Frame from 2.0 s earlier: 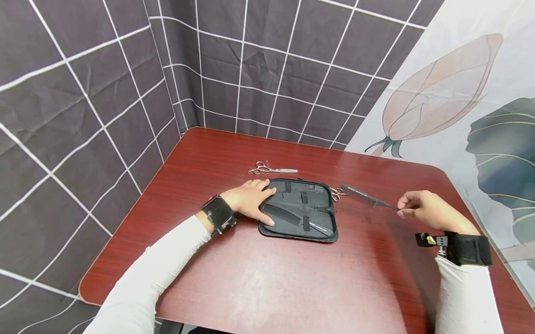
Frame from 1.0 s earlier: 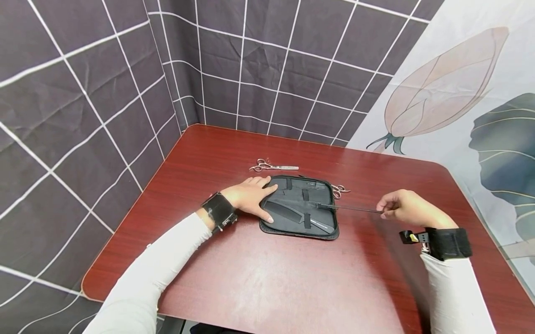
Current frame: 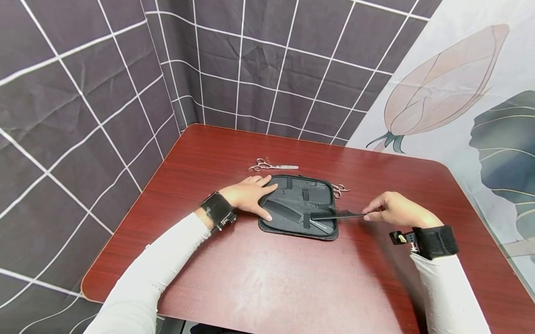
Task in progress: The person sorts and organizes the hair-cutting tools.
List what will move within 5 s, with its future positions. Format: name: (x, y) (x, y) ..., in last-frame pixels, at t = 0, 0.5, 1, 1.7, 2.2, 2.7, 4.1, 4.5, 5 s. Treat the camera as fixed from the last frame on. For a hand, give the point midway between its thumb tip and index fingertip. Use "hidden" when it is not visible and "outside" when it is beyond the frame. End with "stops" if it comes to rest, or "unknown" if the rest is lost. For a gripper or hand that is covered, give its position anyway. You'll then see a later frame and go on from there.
right hand: (370, 221) (368, 222) (369, 225) (364, 217) (360, 212) (358, 209) (362, 223) (353, 222) (354, 230)

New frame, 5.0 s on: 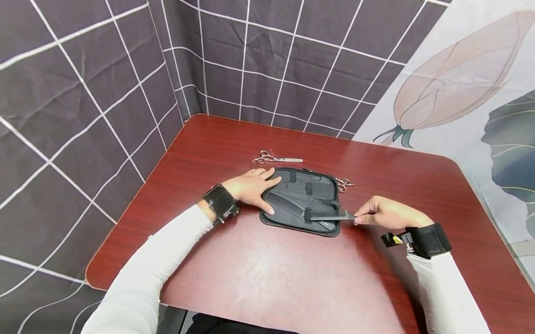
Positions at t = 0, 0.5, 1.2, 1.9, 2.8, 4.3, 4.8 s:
black tail comb: (342, 218) (340, 223) (341, 224) (331, 220) (330, 219) (324, 219) (319, 218)
right hand: (359, 227) (366, 235) (363, 237) (350, 231) (373, 221) (364, 225) (360, 221)

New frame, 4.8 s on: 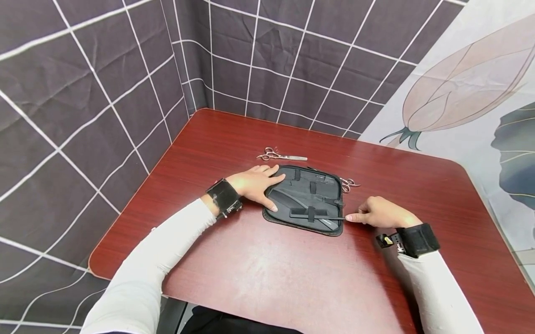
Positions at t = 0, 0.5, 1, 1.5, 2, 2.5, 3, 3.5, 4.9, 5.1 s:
black tail comb: (322, 217) (318, 217) (313, 217) (308, 218) (305, 218) (301, 218) (298, 217) (302, 217) stops
right hand: (363, 222) (358, 222) (352, 224) (349, 225) (345, 226) (342, 224) (338, 221) (348, 227) stops

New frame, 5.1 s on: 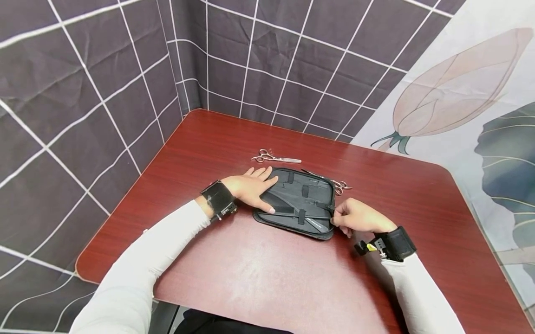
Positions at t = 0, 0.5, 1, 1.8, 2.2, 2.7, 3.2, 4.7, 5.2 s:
right hand: (344, 228) (338, 228) (336, 228) (334, 227) (335, 226) (336, 219) (345, 188) (346, 190) (348, 193)

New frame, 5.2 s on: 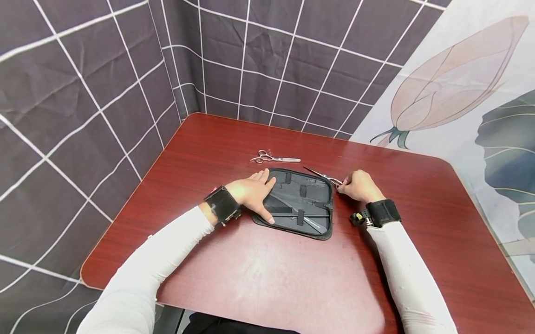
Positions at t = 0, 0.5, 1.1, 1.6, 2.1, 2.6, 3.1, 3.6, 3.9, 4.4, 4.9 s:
silver pointed hair scissors: (328, 178) (331, 178) (338, 178) (336, 186) (335, 189) (337, 191) (336, 193) (332, 193) (330, 193) (326, 193) (323, 193)
right hand: (348, 190) (352, 192) (355, 191) (359, 195) (361, 197) (364, 200) (364, 201) (359, 200) (356, 201) (351, 201) (348, 201)

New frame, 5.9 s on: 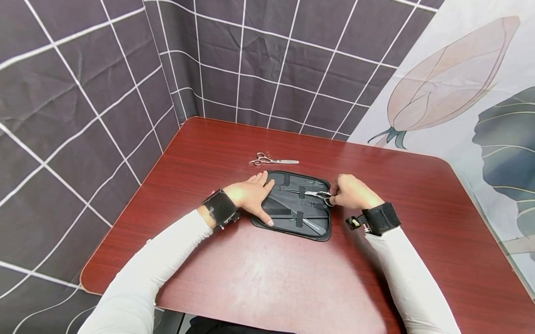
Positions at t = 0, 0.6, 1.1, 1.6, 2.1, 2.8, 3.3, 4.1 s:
silver pointed hair scissors: (312, 193) (308, 193) (305, 192) (304, 192) stops
right hand: (338, 199) (335, 199) (331, 199) (329, 198) (324, 198) (321, 197) (320, 196) (328, 189)

